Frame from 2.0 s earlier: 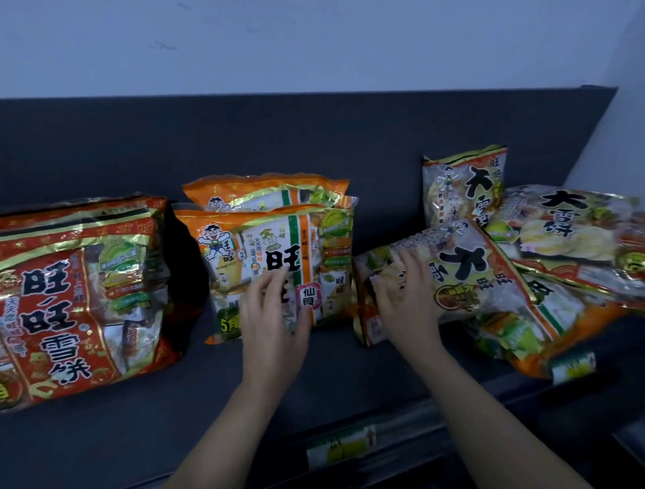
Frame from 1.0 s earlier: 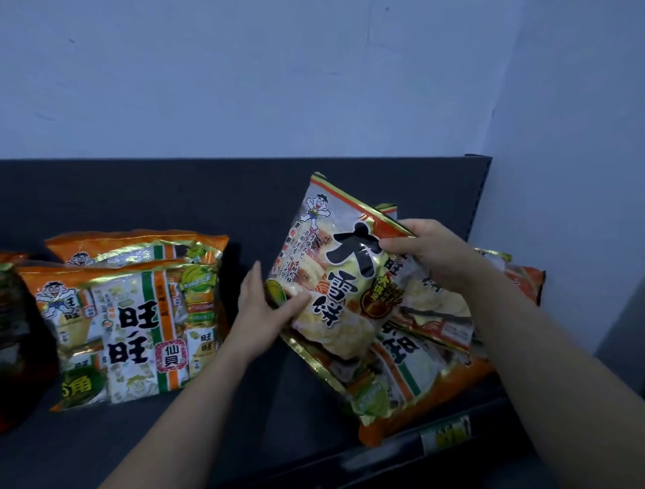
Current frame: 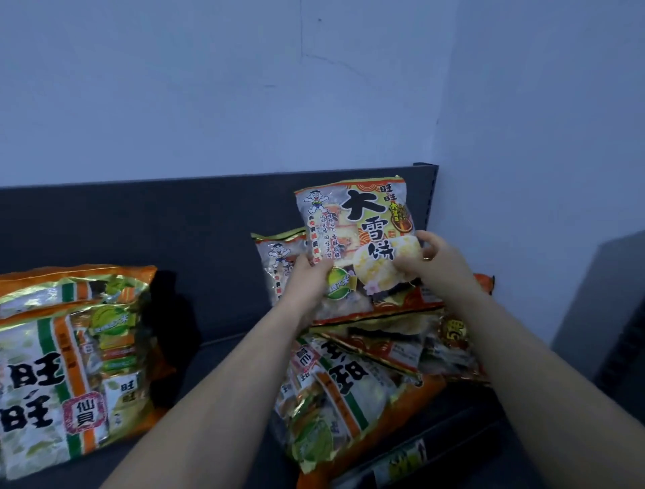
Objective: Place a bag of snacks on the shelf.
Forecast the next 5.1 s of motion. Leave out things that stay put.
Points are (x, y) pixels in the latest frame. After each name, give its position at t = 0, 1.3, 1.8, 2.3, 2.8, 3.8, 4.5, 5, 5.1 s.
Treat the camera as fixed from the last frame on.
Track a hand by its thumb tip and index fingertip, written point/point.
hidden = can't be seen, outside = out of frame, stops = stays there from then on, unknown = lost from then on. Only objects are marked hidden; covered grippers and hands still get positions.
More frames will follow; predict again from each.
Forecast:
white large rice cracker bag: (363, 250) (388, 269) (388, 269) (375, 304) (352, 335) (331, 349) stops
orange senbei cracker bag: (348, 398) (338, 405) (247, 385) (208, 396) (221, 393) (262, 385) (222, 382) (97, 405) (102, 405)
left hand: (334, 259)/(331, 257) (315, 369)/(296, 385) (202, 363)/(193, 372) (133, 362)/(131, 374) (128, 374)/(133, 392) (159, 445)/(164, 371) (62, 445)/(57, 385) outside outside
right hand: (393, 256)/(409, 233) (368, 346)/(358, 317) (364, 348)/(356, 328) (354, 364)/(349, 346) (324, 395)/(318, 396) (264, 327)/(223, 333) (188, 391)/(244, 350) (42, 443)/(82, 389) outside/(98, 406)

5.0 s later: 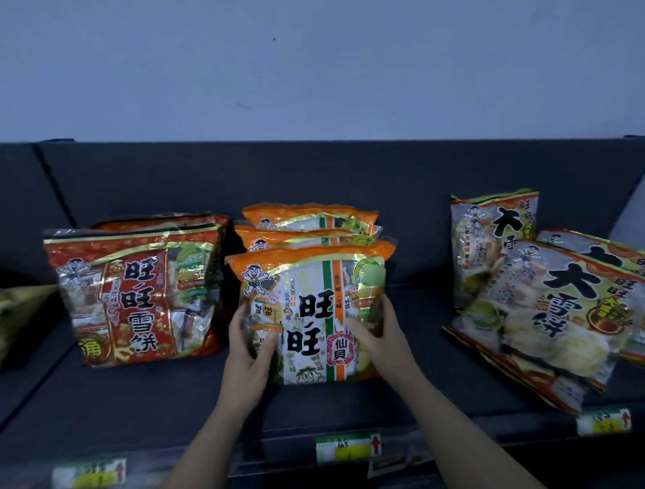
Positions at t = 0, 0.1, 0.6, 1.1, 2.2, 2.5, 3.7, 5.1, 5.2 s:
red snow cracker bag: outside outside outside outside outside outside outside (558, 278) (534, 283)
left hand: (279, 333)/(250, 300) (299, 356)/(247, 303) (305, 362)/(251, 299) (309, 313)/(282, 277) outside outside (634, 296)/(609, 251) (520, 253)/(496, 244) (488, 257)/(468, 253)
right hand: (346, 318)/(362, 290) (339, 348)/(364, 305) (331, 368)/(374, 308) (391, 340)/(419, 301) outside outside outside (641, 253)/(638, 259) (611, 260)/(620, 260)

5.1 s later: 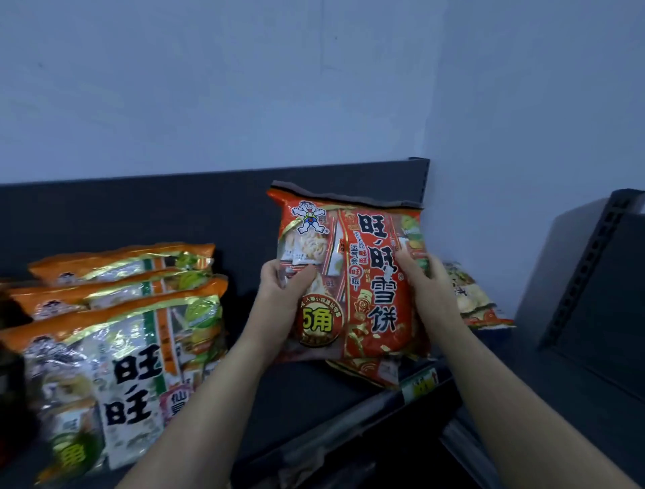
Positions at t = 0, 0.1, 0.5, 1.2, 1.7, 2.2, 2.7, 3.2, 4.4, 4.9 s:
white large rice cracker bag: (360, 305) (360, 305) (360, 305) (360, 305) (360, 305) (360, 305) (360, 305) (360, 305) (367, 308) (342, 241)
red snow cracker bag: (351, 282) (331, 291) (233, 328) outside outside outside outside outside hidden hidden
left hand: (314, 269)/(300, 263) (287, 278)/(273, 276) (153, 334)/(135, 314) outside outside outside outside (134, 428)/(125, 393) (343, 305)/(332, 307) (329, 263)/(306, 258)
right hand: (394, 253)/(403, 255) (374, 263)/(388, 260) (284, 303)/(316, 276) outside outside outside outside/(7, 423) (232, 419)/(259, 377) (386, 306)/(405, 284) (367, 248)/(376, 209)

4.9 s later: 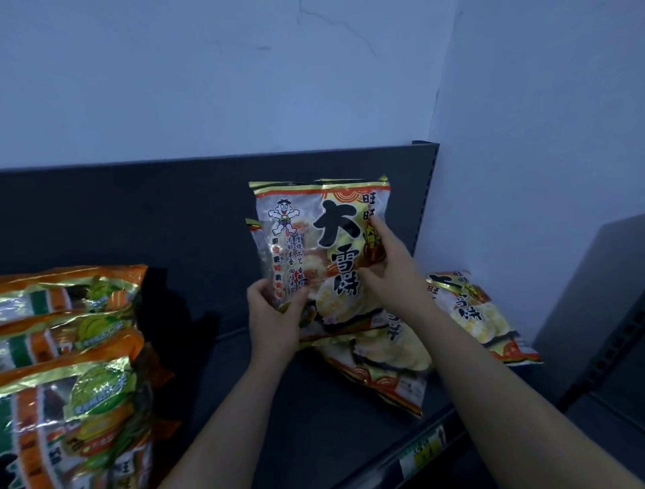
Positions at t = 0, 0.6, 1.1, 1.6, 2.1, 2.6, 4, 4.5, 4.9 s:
white large rice cracker bag: (324, 257) (313, 263) (290, 272) (288, 266) (285, 265) (322, 290) (331, 221) stops
white large rice cracker bag: (383, 361) (383, 361) (383, 361) (384, 336) (404, 327) (464, 291) (337, 291) (344, 236) (344, 236)
white large rice cracker bag: (479, 318) (479, 318) (479, 318) (479, 318) (479, 318) (479, 318) (479, 318) (456, 319) (458, 315)
left hand: (306, 288)/(276, 281) (300, 287)/(274, 278) (296, 287)/(246, 279) (296, 303)/(231, 291) (302, 311)/(241, 288) (322, 310)/(268, 293) (327, 314)/(271, 281) (432, 317)/(401, 303) (441, 318)/(420, 305)
right hand: (357, 267)/(372, 214) (343, 281)/(357, 230) (343, 286)/(356, 245) (393, 315)/(426, 290) (412, 310)/(445, 273) (480, 283)/(517, 240) (368, 295)/(381, 266) (479, 309)/(494, 303) (483, 317)/(494, 326)

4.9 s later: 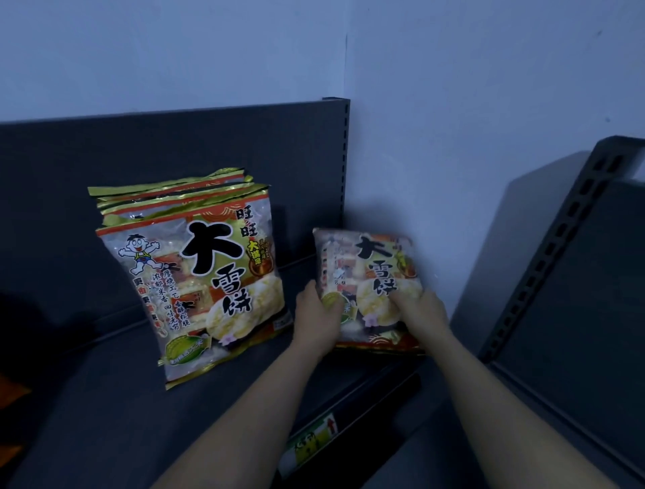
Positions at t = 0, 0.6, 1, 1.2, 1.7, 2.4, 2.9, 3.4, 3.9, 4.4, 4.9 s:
white large rice cracker bag: (371, 290) (247, 273) (215, 311) (215, 307) (238, 292) (245, 293) (248, 298) (250, 304) (250, 304) (250, 304) hidden
left hand: (341, 296)/(324, 284) (243, 311)/(177, 279) (211, 332)/(115, 294) (202, 316)/(123, 274) (206, 294)/(158, 263) (225, 324)/(176, 312) (211, 338)/(169, 314) (35, 434)/(4, 388) outside outside unknown
right hand: (388, 291)/(405, 298) (283, 290)/(314, 261) (240, 319)/(284, 256) (240, 314)/(269, 257) (261, 300)/(271, 265) (279, 299)/(290, 274) (294, 300)/(320, 260) (168, 359)/(180, 314) outside outside outside

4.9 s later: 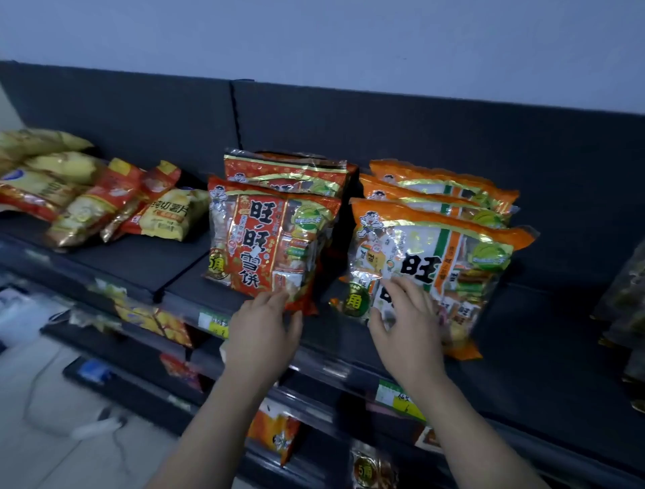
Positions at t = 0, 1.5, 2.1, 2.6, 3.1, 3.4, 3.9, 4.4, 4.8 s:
red and yellow mini bun snack bags: (101, 202) (101, 202) (101, 202) (91, 205) (80, 180) (99, 179) (117, 192) (102, 185) (59, 153)
yellow potato chip bag: (166, 215) (166, 215) (166, 215) (166, 215) (166, 215) (166, 215) (166, 215) (165, 208) (158, 203)
left hand: (299, 313)/(290, 295) (70, 213)/(53, 202) (109, 203)/(90, 186) (89, 198)/(92, 200) (81, 176)/(85, 180) (99, 175)/(101, 180) (116, 181)/(121, 182) (97, 179)/(106, 179) (56, 148)/(57, 144)
right hand: (373, 309)/(380, 280) (112, 213)/(128, 200) (112, 204)/(142, 198) (103, 203)/(123, 208) (75, 181)/(119, 168) (102, 179)/(132, 169) (147, 181)/(149, 176) (166, 195)/(194, 191) (158, 199)/(180, 200)

